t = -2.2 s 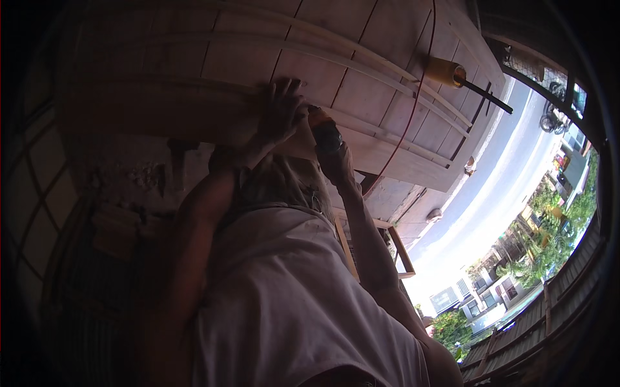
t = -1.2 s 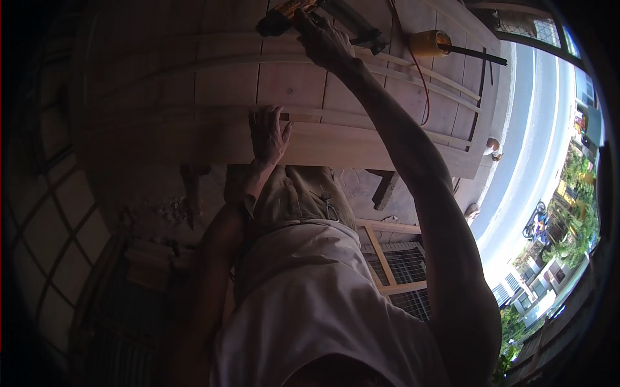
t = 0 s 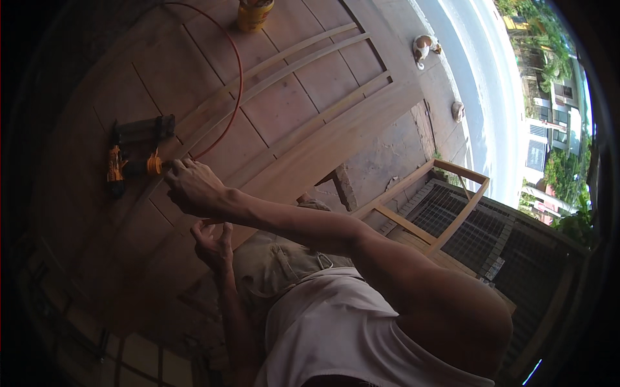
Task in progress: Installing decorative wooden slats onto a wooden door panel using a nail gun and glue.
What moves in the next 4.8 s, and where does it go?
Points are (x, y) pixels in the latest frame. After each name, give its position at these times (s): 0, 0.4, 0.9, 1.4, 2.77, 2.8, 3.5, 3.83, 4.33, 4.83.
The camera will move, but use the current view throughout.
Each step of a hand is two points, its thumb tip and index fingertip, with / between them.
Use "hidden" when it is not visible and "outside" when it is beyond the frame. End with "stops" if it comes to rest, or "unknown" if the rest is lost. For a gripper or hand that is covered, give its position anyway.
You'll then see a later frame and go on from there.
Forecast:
long thin wooden slat: (189, 221) (189, 221) (250, 143) (251, 145) (238, 154) (239, 154) (228, 170) (225, 167) (229, 179) (239, 176)
left hand: (231, 220)/(206, 220) (364, 126)/(344, 110) (364, 87)/(363, 78) (366, 90)/(365, 82) (374, 89)/(370, 80) (375, 89)/(371, 80) (369, 87)/(366, 79) (382, 96)/(370, 79) (399, 104)/(380, 78) (394, 100)/(379, 77)
right hand: (174, 193)/(171, 176) (361, 113)/(360, 108) (386, 81)/(383, 75) (387, 83)/(386, 78) (390, 90)/(398, 82) (391, 90)/(399, 82) (376, 81)/(382, 83) (386, 92)/(382, 75) (386, 100)/(378, 78) (382, 62)/(375, 62)

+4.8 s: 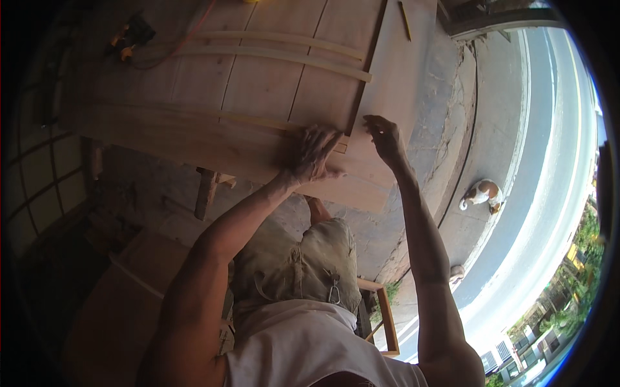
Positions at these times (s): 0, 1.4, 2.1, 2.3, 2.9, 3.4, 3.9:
orange and black nail gun with air hose: (131, 38) (133, 69) (209, 85) (367, 113) (386, 170) (377, 183) (398, 214)
left hand: (338, 174)/(338, 132) (154, 109)/(142, 113) (177, 113)/(167, 105) (309, 156)/(304, 127) (323, 148)/(326, 133) outside (367, 6)/outside
right hand: (363, 122)/(359, 117) (124, 50)/(131, 33) (249, 106)/(250, 82) (383, 148)/(383, 123) (399, 185)/(390, 163) (382, 201)/(380, 173) (395, 234)/(396, 201)

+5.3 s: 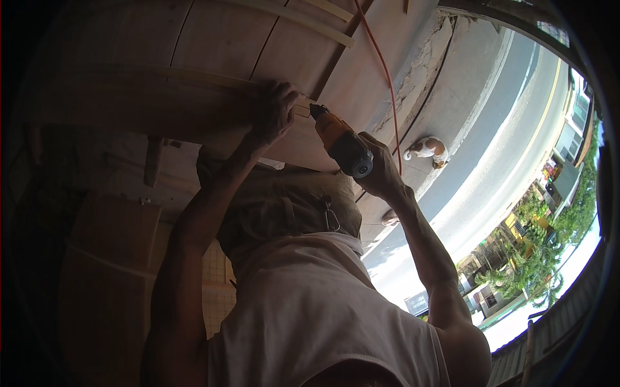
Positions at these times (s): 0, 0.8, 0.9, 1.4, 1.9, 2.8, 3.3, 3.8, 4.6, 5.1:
orange and black nail gun with air hose: (342, 141) (334, 132) (335, 131) (349, 122) (295, 31) (302, 36) stops
small wooden spacer block: (302, 111) (302, 111) (302, 111) (302, 111) (300, 111) (296, 109) (274, 106) (249, 95) (163, 82) (146, 75)
long thin wooden slat: (131, 71) (131, 71) (131, 71) (131, 71) (131, 71) (131, 71) (131, 71) (131, 71) (96, 73) (100, 69)
left hand: (294, 102)/(301, 96) (297, 104)/(303, 96) (295, 103)/(302, 95) (239, 98)/(234, 87) (305, 109)/(276, 93) (297, 116)/(276, 95) (276, 107)/(275, 99) (163, 98)/(155, 90) (135, 68)/(133, 55) (135, 63)/(134, 50)
right hand: (349, 161)/(344, 141) (341, 150)/(345, 138) (342, 147)/(343, 134) (355, 153)/(365, 110) (287, 55)/(283, 25) (297, 122)/(307, 106) (295, 113)/(291, 97) (267, 95)/(255, 87) (179, 87)/(176, 76) (172, 79)/(160, 69)

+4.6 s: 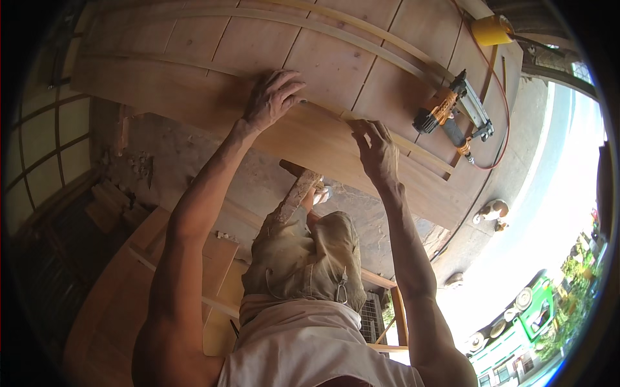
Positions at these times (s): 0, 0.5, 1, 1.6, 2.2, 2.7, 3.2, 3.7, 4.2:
orange and black nail gun with air hose: (452, 113) (452, 113) (452, 113) (452, 113) (452, 113) (456, 114) (471, 109) (376, 145) (348, 131)
small wooden spacer block: (355, 125) (329, 111) (324, 109) (325, 109) (331, 110) stops
long thin wooden slat: (271, 83) (275, 83) (272, 82) (274, 80) (260, 77) stops
left hand: (304, 99)/(306, 85) (306, 94)/(309, 81) (306, 94)/(309, 82) (310, 94)/(311, 82) (320, 103)/(323, 84) (303, 85)/(299, 59) (304, 81)/(298, 58) (299, 77)/(293, 55) (301, 82)/(298, 61)
right hand: (359, 134)/(358, 123) (346, 124)/(337, 110) (340, 124)/(334, 110) (342, 109)/(335, 105) (352, 123)/(359, 119) (453, 135)/(468, 110) (472, 127)/(475, 117) (356, 175)/(356, 166) (330, 153)/(330, 157)

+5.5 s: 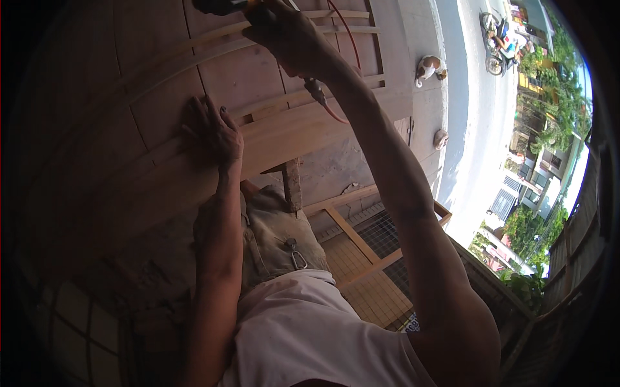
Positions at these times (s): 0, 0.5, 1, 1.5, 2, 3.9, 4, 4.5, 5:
orange and black nail gun with air hose: (247, 10) (220, 2) stops
small wooden spacer block: (270, 111) (270, 111) (270, 111) (261, 119) (264, 118) (233, 159) (200, 183) (147, 233) (114, 230)
left hand: (228, 106)/(213, 91) (231, 108)/(212, 93) (226, 108)/(211, 93) (219, 114)/(208, 96) (136, 161)/(125, 141) (233, 160)/(237, 145) (204, 190)/(207, 173) (160, 269)/(155, 266) (148, 303)/(145, 301)
right hand: (250, 28)/outside (209, 19)/outside (275, 82)/(290, 80) (254, 114)/(284, 106) (256, 115)/(287, 110) (242, 155)/(243, 142) (208, 189)/(210, 171) (165, 224)/(158, 219) (128, 218)/(125, 211)

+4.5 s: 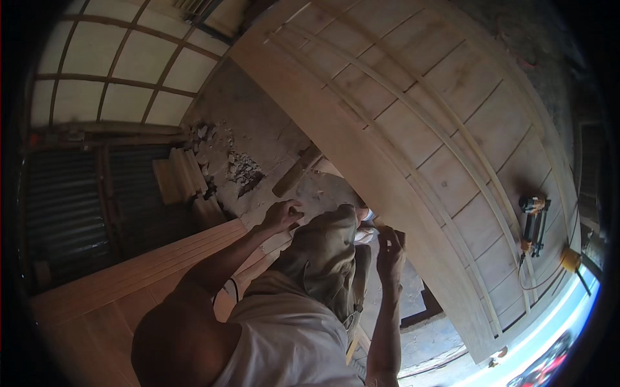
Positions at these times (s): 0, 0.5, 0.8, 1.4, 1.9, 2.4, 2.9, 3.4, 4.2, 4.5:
orange and black nail gun with air hose: (533, 223) (533, 223) (533, 223) (533, 223) (533, 223) (533, 223) (533, 223) (533, 223) (535, 220) (556, 263)
small wooden spacer block: (379, 223) (376, 184) (307, 92) (277, 49) (284, 49) (289, 51) hidden hidden hidden hidden
left hand: (303, 218)/(299, 208) (245, 196)/(243, 191) (241, 74)/(243, 76) (284, 44)/(287, 43) (282, 47)/(285, 46) (291, 47)/(296, 46) (275, 46)/(276, 47) (279, 48)/(281, 48) (266, 46)/(268, 45) (276, 49)/(276, 42)
right hand: (382, 235)/(383, 227) (382, 195)/(385, 190) (316, 103)/(322, 98) (284, 58)/(286, 52) (289, 53)/(294, 52) (292, 59)/(295, 56) (283, 53)/(284, 50) (349, 192)/(350, 195) (516, 241)/(532, 238) (527, 244)/(537, 237)

